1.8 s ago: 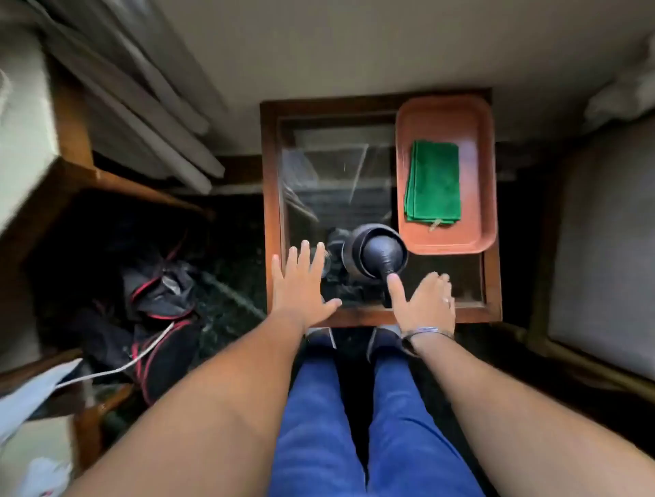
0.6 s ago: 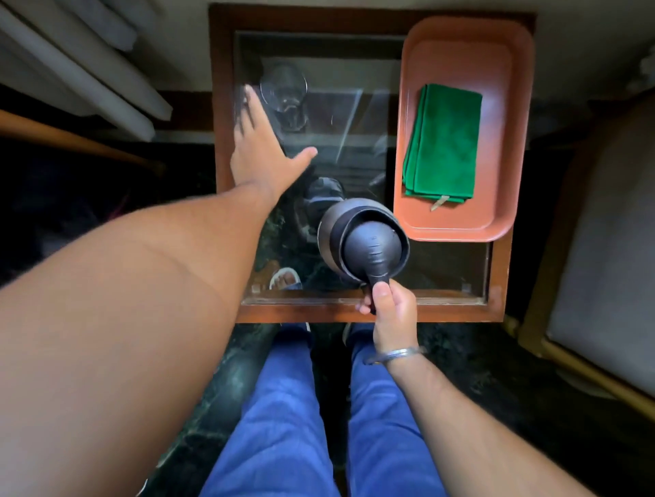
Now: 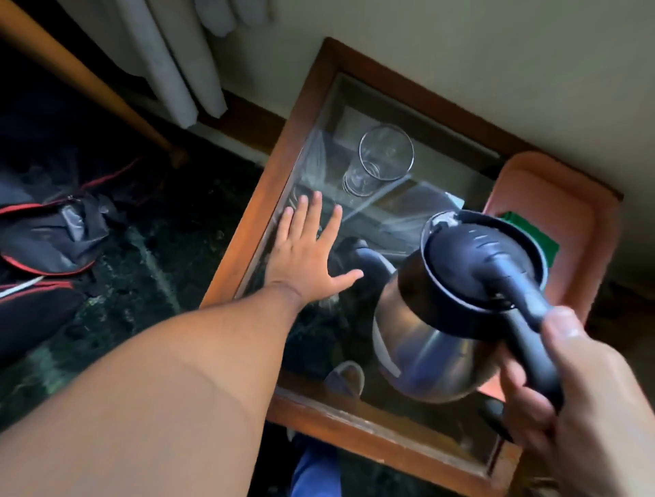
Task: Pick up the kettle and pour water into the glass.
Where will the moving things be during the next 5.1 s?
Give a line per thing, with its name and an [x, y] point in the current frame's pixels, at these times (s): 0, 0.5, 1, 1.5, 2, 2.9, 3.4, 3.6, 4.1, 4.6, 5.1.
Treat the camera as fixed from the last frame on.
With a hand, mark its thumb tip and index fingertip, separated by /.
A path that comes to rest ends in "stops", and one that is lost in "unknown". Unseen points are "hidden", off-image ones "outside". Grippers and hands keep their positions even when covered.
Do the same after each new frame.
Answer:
steel kettle with black lid: [458, 305] [465, 226] [478, 191] [494, 177] [510, 171] [521, 159] [529, 157] [535, 156] [545, 156] [544, 157] [539, 162]
right hand: [586, 333]/[510, 388] [510, 155]/[531, 234] [446, 121]/[503, 169] [426, 111]/[489, 152] [428, 109]/[492, 142] [415, 110]/[483, 127] [417, 115]/[485, 126] [419, 109]/[494, 122] [423, 114]/[493, 124] [418, 107]/[506, 119] [415, 113]/[491, 129]

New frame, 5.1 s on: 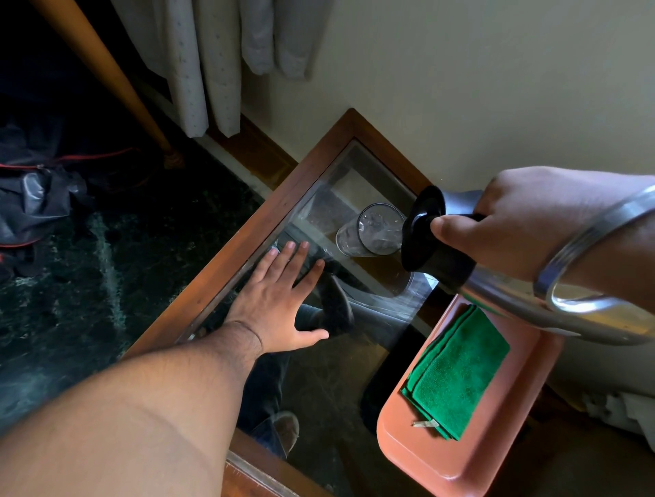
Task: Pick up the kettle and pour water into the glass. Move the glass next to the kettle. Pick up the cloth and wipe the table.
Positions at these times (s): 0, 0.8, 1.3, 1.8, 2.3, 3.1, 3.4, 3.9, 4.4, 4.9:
steel kettle with black lid: [514, 289] [509, 289] [477, 300] [384, 332] [358, 393] [335, 408] stops
clear drinking glass: [370, 232] [370, 232] [370, 232] [370, 232] [370, 232] [299, 321] [261, 369] [255, 372] stops
green folded cloth: [456, 372] [456, 372] [456, 372] [456, 372] [456, 372] [456, 372] [456, 372] [456, 372] [504, 375] [419, 275]
left hand: [327, 331]/[314, 258] [327, 331]/[316, 258] [328, 334]/[316, 257] [325, 327]/[319, 255] [404, 276]/[405, 176] [313, 381]/[334, 319] [275, 435]/[290, 366] [326, 285]/[335, 228] [314, 286]/[323, 229] [294, 291]/[295, 223]
right hand: [422, 219]/[484, 257] [416, 213]/[484, 254] [433, 189]/[481, 273] [522, 325]/[416, 374] outside outside outside [458, 364]/[480, 353] [475, 340]/[484, 336] [387, 255]/[426, 238]

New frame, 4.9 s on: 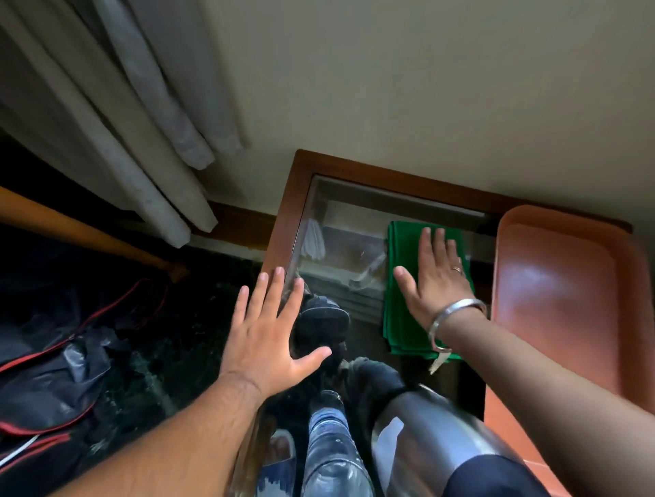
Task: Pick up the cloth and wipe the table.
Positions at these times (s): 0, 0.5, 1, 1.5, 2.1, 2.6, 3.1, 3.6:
green folded cloth: [422, 290] [395, 330] [390, 282] [418, 233] [417, 257] [311, 343] [386, 315] [396, 316]
left hand: [328, 347]/[297, 280] [326, 355]/[295, 281] [328, 357]/[294, 281] [328, 355]/[294, 280] [328, 199]/[339, 176] [331, 202]/[341, 181] [329, 337]/[298, 279] [342, 360]/[301, 279]
right hand: [400, 265]/[430, 229] [369, 363]/[344, 330] [364, 296]/[342, 263] [386, 220]/[393, 184] [373, 243]/[395, 206] [301, 383]/[262, 360] [353, 336]/[338, 288] [377, 359]/[339, 327]

